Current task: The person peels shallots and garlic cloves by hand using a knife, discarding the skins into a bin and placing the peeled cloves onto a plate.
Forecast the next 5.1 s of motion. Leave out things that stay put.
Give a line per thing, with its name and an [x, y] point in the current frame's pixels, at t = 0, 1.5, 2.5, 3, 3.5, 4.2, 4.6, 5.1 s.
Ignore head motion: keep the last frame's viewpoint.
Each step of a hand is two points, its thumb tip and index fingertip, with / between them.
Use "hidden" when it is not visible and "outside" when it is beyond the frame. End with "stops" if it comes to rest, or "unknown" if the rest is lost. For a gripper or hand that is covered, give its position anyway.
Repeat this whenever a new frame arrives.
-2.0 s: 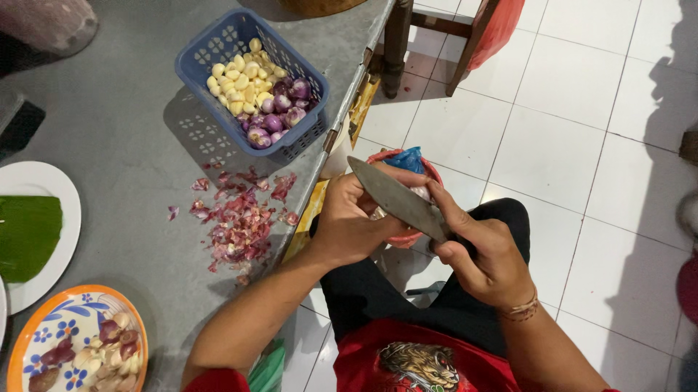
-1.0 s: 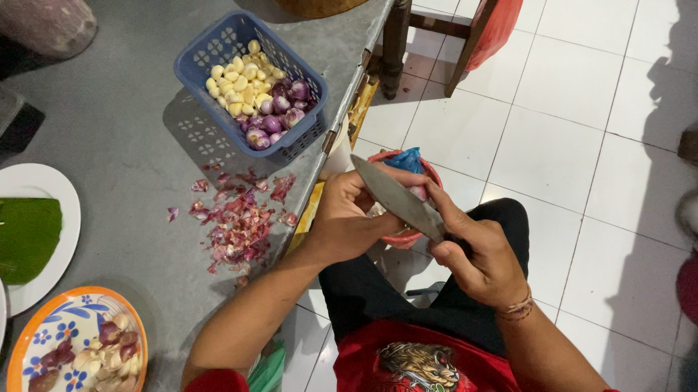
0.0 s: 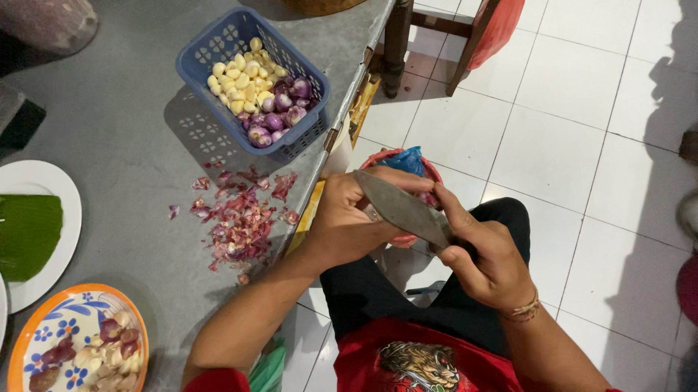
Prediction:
large kitchen knife: [417, 220] [413, 204] [411, 212] [462, 182] [425, 223] [421, 230] [427, 226] [429, 225]
small pale purple shallot: [428, 199] [418, 188] [423, 195] [409, 186] [284, 119] hidden hidden hidden
dark purple shallot: hidden hidden hidden hidden hidden [90, 364] [26, 358] [180, 266]
left hand: [417, 228]/[425, 187] [412, 209]/[412, 173] [409, 212]/[411, 185] [407, 195]/[410, 175] [313, 126]/[299, 102] [101, 361]/[89, 358] [37, 356]/[9, 344] [207, 279]/[174, 252]
right hand: [437, 249]/[442, 185] [432, 240]/[430, 179] [434, 245]/[432, 186] [464, 217]/[441, 181] [418, 222]/[419, 241] [413, 235]/[401, 220] [419, 232]/[408, 216] [430, 230]/[418, 216]

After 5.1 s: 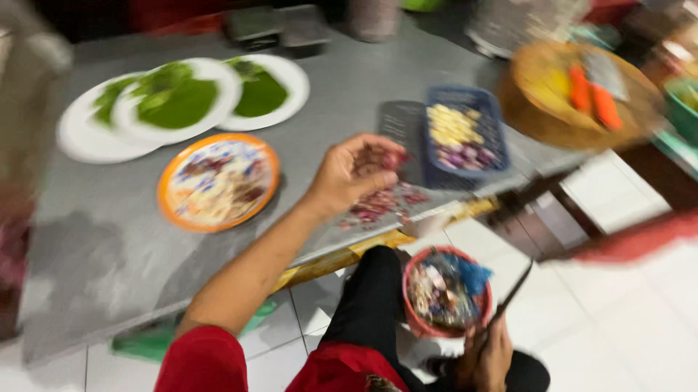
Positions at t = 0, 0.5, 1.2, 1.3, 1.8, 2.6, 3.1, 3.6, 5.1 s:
large kitchen knife: [499, 310] [621, 259] [575, 254] [573, 254] [572, 255] [612, 281] [556, 287] [567, 273] [414, 197]
dark purple shallot: [390, 160] [600, 257] [575, 248] [577, 247] [583, 252] [578, 261] [472, 221] [394, 192] [387, 191]
left hand: [394, 180]/[396, 151] [589, 269]/[614, 244] [576, 260]/[582, 235] [578, 262]/[586, 237] [580, 263]/[587, 238] [575, 266]/[591, 257] [470, 169]/[467, 156] [392, 200]/[397, 183] [384, 199]/[391, 183]
right hand: [500, 313]/[494, 298] [614, 303]/[616, 255] [576, 290]/[589, 248] [577, 291]/[588, 250] [582, 297]/[580, 261] [608, 309]/[561, 294] [559, 289]/[553, 283] [539, 285]/[553, 266] [416, 212]/[416, 191]

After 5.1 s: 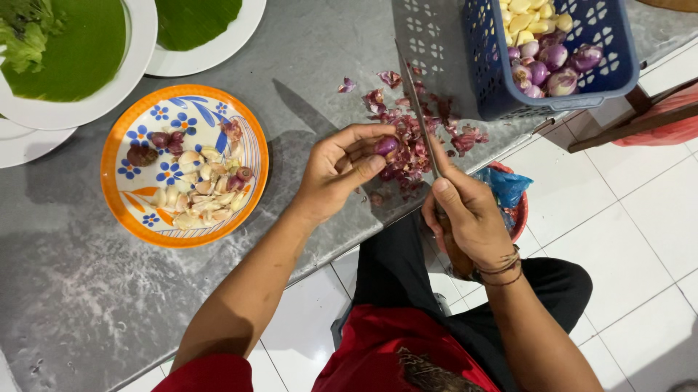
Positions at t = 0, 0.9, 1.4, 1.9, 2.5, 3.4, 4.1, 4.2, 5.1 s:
large kitchen knife: [429, 152] [387, 165] [424, 147] [386, 167] [388, 158] [390, 160] [390, 161] [390, 159] [390, 153]
left hand: [384, 162]/[390, 131] [383, 170]/[386, 136] [373, 152]/[386, 126] [387, 173]/[390, 136] [388, 172]/[389, 150] [385, 162]/[386, 136] [386, 163]/[388, 136] [385, 162]/[389, 138] [389, 165]/[388, 133]
right hand: [436, 181]/[429, 138] [407, 200]/[402, 156] [431, 176]/[422, 138] [406, 202]/[411, 142] [411, 191]/[411, 143] [411, 197]/[411, 137] [408, 196]/[404, 143] [411, 194]/[407, 144] [409, 196]/[418, 134]

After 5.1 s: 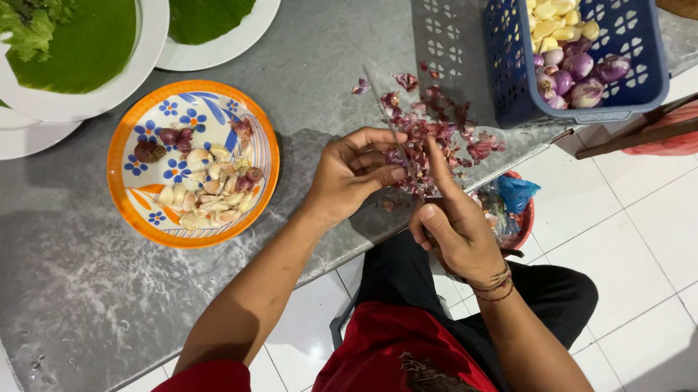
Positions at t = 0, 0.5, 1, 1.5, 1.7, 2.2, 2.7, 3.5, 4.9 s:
large kitchen knife: [405, 161] [405, 162] [438, 142] [432, 159] [425, 157] [415, 156] [442, 135] [427, 152] [447, 141]
left hand: [402, 173]/[402, 140] [399, 174]/[404, 147] [397, 170]/[409, 148] [390, 162]/[399, 138] [393, 165]/[396, 141] [395, 171]/[391, 150] [399, 169]/[407, 138] [396, 169]/[403, 144] [391, 168]/[397, 139]
right hand: [422, 206]/[433, 143] [415, 204]/[419, 151] [436, 183]/[440, 140] [432, 181]/[438, 130] [434, 190]/[450, 130] [426, 191]/[416, 149] [455, 167]/[424, 192] [443, 192]/[416, 163] [452, 175]/[443, 132]

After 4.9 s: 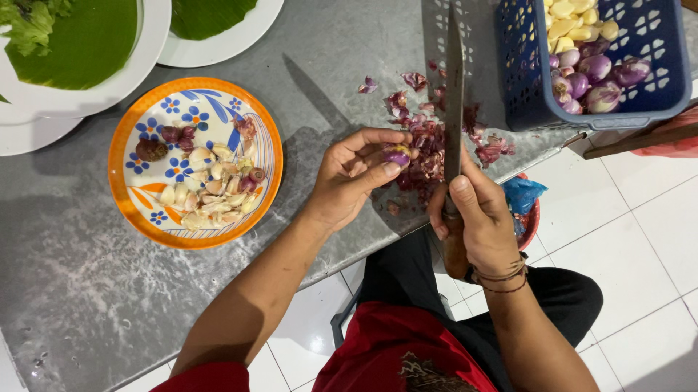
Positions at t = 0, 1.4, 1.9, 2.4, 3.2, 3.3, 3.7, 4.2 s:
large kitchen knife: [453, 142] [433, 166] [406, 167] [447, 153] [515, 228] [541, 244] [577, 303] [575, 284]
dark purple shallot: [397, 157] [406, 157] [407, 159] [405, 159] [349, 161] [357, 170] [652, 65] hidden
left hand: [394, 168]/[401, 139] [401, 174]/[408, 150] [402, 183]/[402, 136] [398, 173]/[403, 132] [343, 169]/[340, 147] [358, 176]/[348, 158] [682, 80]/[683, 54] [256, 94]/[268, 67]
right hand: [457, 176]/[448, 132] [438, 212]/[437, 148] [420, 210]/[427, 151] [451, 194]/[448, 135] [519, 264]/[509, 220] [540, 283]/[532, 245] [570, 330]/[563, 296] [571, 313]/[559, 278]

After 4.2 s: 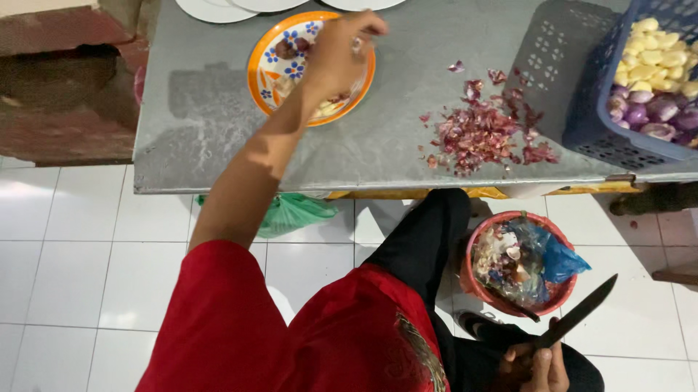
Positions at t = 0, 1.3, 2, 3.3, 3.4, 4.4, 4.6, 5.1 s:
large kitchen knife: [565, 323] [551, 319] [544, 317] [507, 229] [510, 225] [530, 222] [568, 188] [509, 187]
garlic clove: hidden hidden [286, 85] [517, 210] [520, 209] [513, 201] [507, 190] [502, 174]
left hand: [368, 42]/[382, 27] [271, 14]/[280, 12] [286, 95]/[288, 79] [510, 217]/[521, 198] [509, 219]/[526, 199] [500, 211]/[512, 196] [501, 196]/[511, 184] [494, 182]/[504, 167]
right hand: [549, 345]/[553, 317] [533, 339]/[533, 312] [528, 334]/[526, 308] [514, 272]/[541, 221] [508, 265]/[530, 216] [523, 250]/[530, 205] [545, 224]/[557, 185] [511, 219]/[536, 177]

